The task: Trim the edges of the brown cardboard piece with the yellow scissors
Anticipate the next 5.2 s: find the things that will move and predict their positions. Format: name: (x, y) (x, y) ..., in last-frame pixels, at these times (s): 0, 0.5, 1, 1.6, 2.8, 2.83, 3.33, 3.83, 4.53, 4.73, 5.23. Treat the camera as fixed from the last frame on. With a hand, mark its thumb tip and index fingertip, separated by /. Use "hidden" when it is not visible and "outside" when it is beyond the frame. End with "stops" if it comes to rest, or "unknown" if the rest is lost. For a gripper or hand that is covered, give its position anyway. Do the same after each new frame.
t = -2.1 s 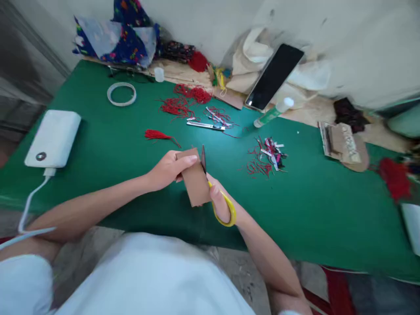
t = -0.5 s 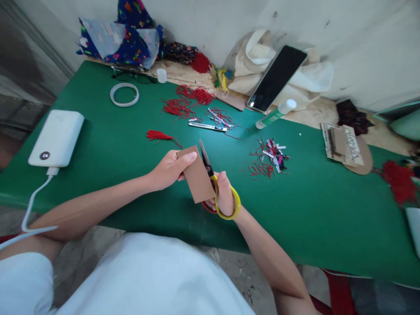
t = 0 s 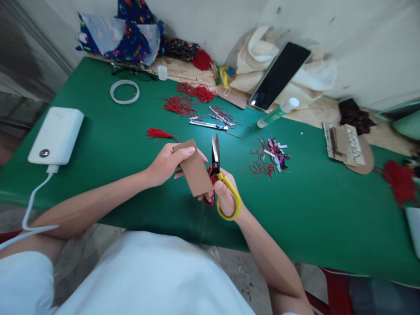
brown cardboard rectangle: (194, 168) (190, 162) (194, 154) (180, 138) (184, 138) (184, 138) (188, 141) (188, 143) (189, 144) stops
yellow and red handled scissors: (218, 179) (226, 175) (232, 175) (214, 173) (212, 179) (212, 179) (212, 177) (212, 179) (211, 181) stops
left hand: (198, 148)/(198, 163) (197, 144)/(198, 155) (208, 169)/(203, 177) (205, 155)/(201, 166) (204, 162)/(195, 169) (204, 162)/(196, 169) (205, 159)/(197, 171) (207, 161)/(197, 170) (206, 163)/(195, 173) (206, 162)/(196, 172) (206, 165)/(196, 172)
right hand: (215, 181)/(205, 180) (203, 174)/(208, 171) (209, 172)/(216, 170) (196, 180)/(214, 168) (193, 186)/(212, 176) (193, 186)/(212, 176) (197, 184)/(212, 183) unknown

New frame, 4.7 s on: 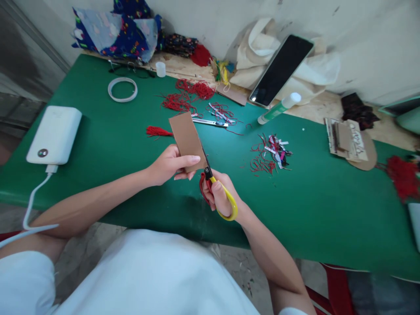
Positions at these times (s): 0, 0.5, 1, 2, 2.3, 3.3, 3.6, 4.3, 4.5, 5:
brown cardboard rectangle: (188, 142) (189, 144) (190, 147) (192, 158) (199, 170) (200, 159) (189, 158) (184, 158) stops
yellow and red handled scissors: (211, 179) (210, 180) (211, 179) (222, 172) (233, 170) (225, 175) (220, 171) (215, 179) stops
left hand: (206, 159)/(196, 170) (206, 163)/(195, 170) (207, 164)/(196, 173) (199, 159)/(205, 157) (189, 147)/(206, 141) (203, 150)/(207, 151) (201, 145)/(199, 148) (208, 153)/(199, 157) (206, 155)/(199, 158) (203, 155)/(197, 159)
right hand: (211, 182)/(201, 185) (216, 184)/(192, 183) (214, 182)/(197, 184) (232, 175)/(211, 177) (212, 169)/(213, 177) (200, 174)/(212, 170) (200, 176)/(213, 173) (211, 190)/(209, 182) (207, 189)/(211, 183) (203, 183)/(215, 184)

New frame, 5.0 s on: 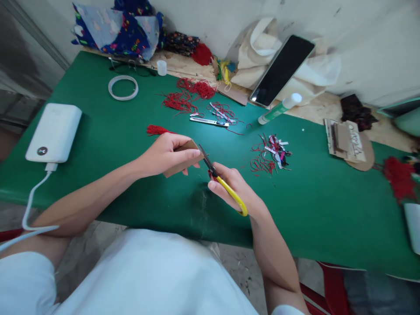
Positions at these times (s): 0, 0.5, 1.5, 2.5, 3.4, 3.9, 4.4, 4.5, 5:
brown cardboard rectangle: (184, 156) (184, 156) (184, 158) (187, 170) (188, 172) (186, 171) (189, 178) (198, 167) (203, 158)
yellow and red handled scissors: (216, 177) (215, 177) (217, 176) (214, 180) (215, 178) (215, 175) (232, 172) (244, 173) (251, 173)
left hand: (205, 154)/(198, 158) (203, 154)/(199, 158) (206, 157)/(197, 160) (209, 162)/(204, 173) (211, 162)/(205, 171) (209, 161)/(202, 170) (205, 179)/(199, 173) (203, 175)/(196, 165) (199, 158)/(194, 153)
right hand: (204, 182)/(216, 183) (201, 179)/(216, 184) (213, 179)/(211, 182) (207, 192)/(204, 183) (204, 179)/(204, 184) (208, 174)/(203, 182) (206, 171)/(218, 176) (216, 166)/(228, 175) (222, 165)/(234, 174)

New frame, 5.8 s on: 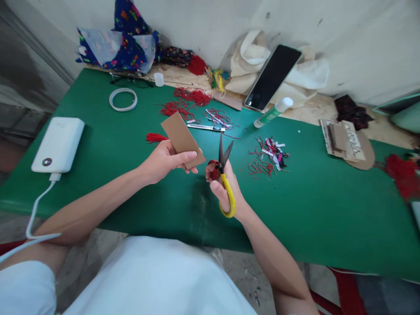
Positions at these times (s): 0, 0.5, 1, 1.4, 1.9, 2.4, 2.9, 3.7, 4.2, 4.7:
brown cardboard rectangle: (182, 140) (183, 140) (183, 141) (184, 140) (184, 140) (184, 141) (184, 141) (189, 151) stops
yellow and red handled scissors: (221, 173) (212, 181) (212, 182) (212, 182) (213, 179) (212, 178) (212, 178) (210, 182) stops
left hand: (202, 155)/(199, 153) (203, 158)/(198, 157) (205, 161)/(197, 160) (204, 157)/(197, 158) (206, 157)/(196, 155) (205, 155)/(196, 155) (204, 155)/(198, 154) (206, 167)/(200, 168) stops
right hand: (210, 183)/(212, 174) (200, 193)/(205, 181) (201, 192)/(205, 182) (203, 196)/(206, 184) (201, 190)/(210, 185) (203, 187)/(211, 185) (208, 184)/(211, 188) (210, 191)/(198, 187) (208, 186)/(201, 188) (202, 184)/(202, 187)

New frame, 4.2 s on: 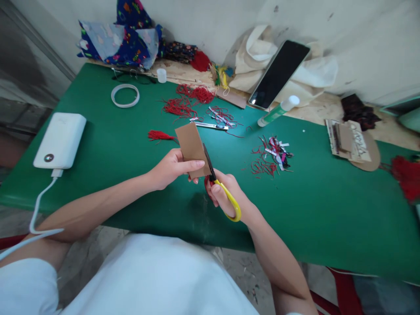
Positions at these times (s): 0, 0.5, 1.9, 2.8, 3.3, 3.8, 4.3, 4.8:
brown cardboard rectangle: (192, 150) (193, 152) (188, 143) (178, 132) (182, 138) (180, 135) (183, 138) (197, 149)
yellow and red handled scissors: (214, 180) (213, 180) (222, 174) (177, 196) stops
left hand: (209, 164)/(205, 167) (208, 163)/(204, 166) (202, 154)/(204, 149) (190, 138)/(190, 142) (195, 144)/(192, 147) (191, 136)/(188, 139) (191, 131)/(190, 142) (196, 160)/(197, 144)
right hand: (211, 185)/(203, 187) (206, 183)/(204, 186) (219, 174)/(218, 182) (178, 196)/(175, 169) (222, 150)/(234, 136) (192, 180)/(187, 163) (189, 183)/(185, 162) (220, 157)/(229, 144)

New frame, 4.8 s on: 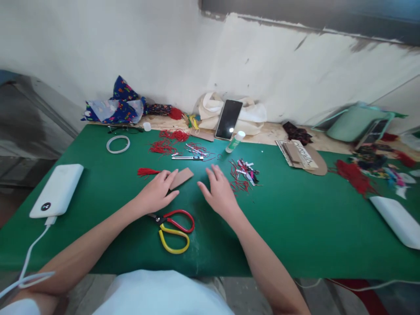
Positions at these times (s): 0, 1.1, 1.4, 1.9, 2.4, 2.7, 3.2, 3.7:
yellow and red handled scissors: (168, 226) (206, 175) stops
blue patterned fabric: (117, 106) (117, 106) (117, 106) (117, 106) (117, 103) (119, 87) (109, 83) (125, 97)
left hand: (179, 188)/(179, 174) (147, 167)/(144, 166) (144, 165)/(144, 165) (141, 128)/(142, 127) (143, 116)/(137, 101) (115, 85)/(114, 78) (108, 76)/(95, 53) (129, 111)/(138, 112)
right hand: (199, 182)/(205, 171) (214, 183)/(216, 182) (216, 180)/(218, 179) (214, 179)/(215, 177) stops

